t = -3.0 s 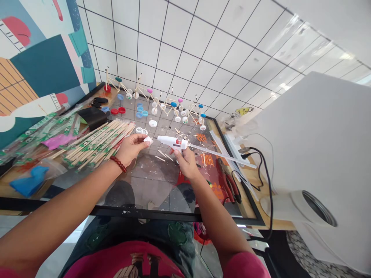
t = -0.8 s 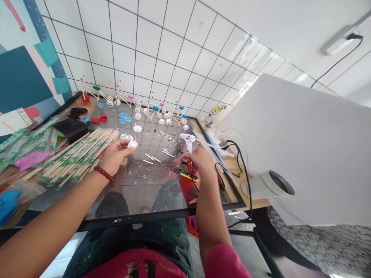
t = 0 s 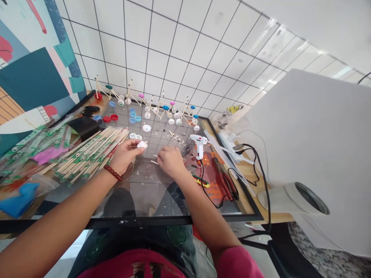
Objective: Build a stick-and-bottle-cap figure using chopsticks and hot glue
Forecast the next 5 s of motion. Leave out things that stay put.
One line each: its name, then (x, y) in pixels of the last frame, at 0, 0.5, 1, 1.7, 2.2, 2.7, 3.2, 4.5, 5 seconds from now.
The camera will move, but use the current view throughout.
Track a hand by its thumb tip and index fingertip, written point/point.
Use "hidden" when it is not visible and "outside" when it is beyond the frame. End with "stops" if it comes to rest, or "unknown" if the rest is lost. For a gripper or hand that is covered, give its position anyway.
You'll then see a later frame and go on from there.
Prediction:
white bottle cap: (142, 145) (144, 146) (146, 149) (146, 149) (146, 150) stops
left hand: (147, 149)/(142, 144) (149, 152)/(144, 144) (152, 154)/(146, 147) (151, 153)/(145, 147) (152, 155)/(147, 147) (152, 156)/(147, 148) (152, 156)/(146, 148) (152, 158)/(147, 149) (148, 156)/(148, 150)
right hand: (158, 157)/(158, 160) (157, 151)/(155, 151) (159, 150)/(158, 150) (158, 160)/(156, 162) (157, 155)/(153, 154) stops

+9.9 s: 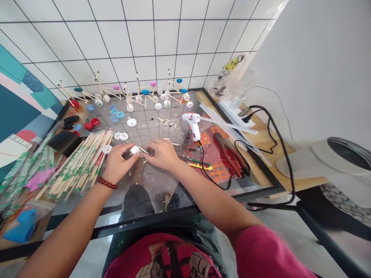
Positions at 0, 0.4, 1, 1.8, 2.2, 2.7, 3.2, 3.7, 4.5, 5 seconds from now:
left hand: (138, 153)/(135, 147) (137, 154)/(136, 147) (138, 154)/(135, 146) (138, 153)/(136, 148) (137, 154)/(135, 147) (137, 152)/(132, 142) (130, 151)/(124, 141) (134, 155)/(129, 143) (116, 145)/(118, 138) (75, 139)/(73, 140)
right hand: (145, 154)/(146, 152) (144, 152)/(146, 154) (143, 153)/(146, 153) (145, 151)/(146, 154) (144, 151)/(146, 156) (146, 138)/(144, 143) (154, 150)/(148, 152) (153, 151)/(148, 153) (155, 141)/(148, 142) (155, 136)/(151, 140)

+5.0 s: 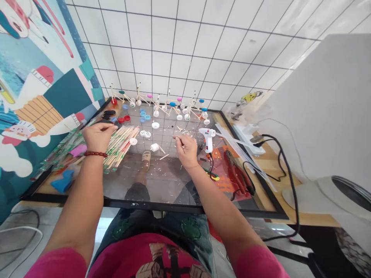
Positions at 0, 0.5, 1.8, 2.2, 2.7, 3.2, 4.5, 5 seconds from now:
flat white plastic lid: (133, 141) (133, 142) (141, 146) stops
pair of wooden chopsticks: hidden hidden (125, 138) (148, 138) (173, 141) (171, 137) (174, 148) (169, 154)
clear green-printed chopstick wrapper: hidden hidden (125, 138) (147, 140) (164, 148) (160, 148) (87, 135) (81, 128)
left hand: (115, 125)/(112, 126) (133, 142)/(133, 144) (125, 138)/(123, 143) (148, 140)/(141, 147) (164, 151)/(155, 162) (164, 148)/(160, 158) (69, 114)/(63, 125) (86, 135)/(80, 138)
right hand: (176, 138)/(171, 141) (181, 135)/(178, 138) (185, 134)/(183, 136) (163, 147)/(161, 139) (181, 131)/(173, 140) (159, 143)/(159, 149) (188, 128)/(186, 139) (179, 132)/(179, 142)

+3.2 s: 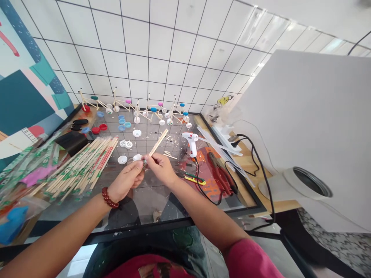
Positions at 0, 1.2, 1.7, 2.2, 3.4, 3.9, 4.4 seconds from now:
pair of wooden chopsticks: (154, 148) (159, 159) (153, 167) (151, 169) (156, 166) (157, 167) (149, 165)
clear green-printed chopstick wrapper: (143, 162) (44, 156) (36, 148) hidden hidden hidden hidden
large white tumbler: (294, 184) (294, 184) (294, 184) (294, 184) (294, 184) (296, 185) (329, 207)
left hand: (147, 162)/(144, 172) (13, 132)/(1, 149) (45, 156)/(34, 161) (144, 157)/(148, 164) (163, 167)/(160, 170) (163, 166)/(161, 169) (154, 156)/(156, 164)
right hand: (141, 157)/(141, 162) (171, 138)/(170, 148) (162, 142)/(163, 151) (153, 148)/(157, 155) (297, 205)/(344, 208) (275, 180)/(308, 182) (299, 195)/(333, 193)

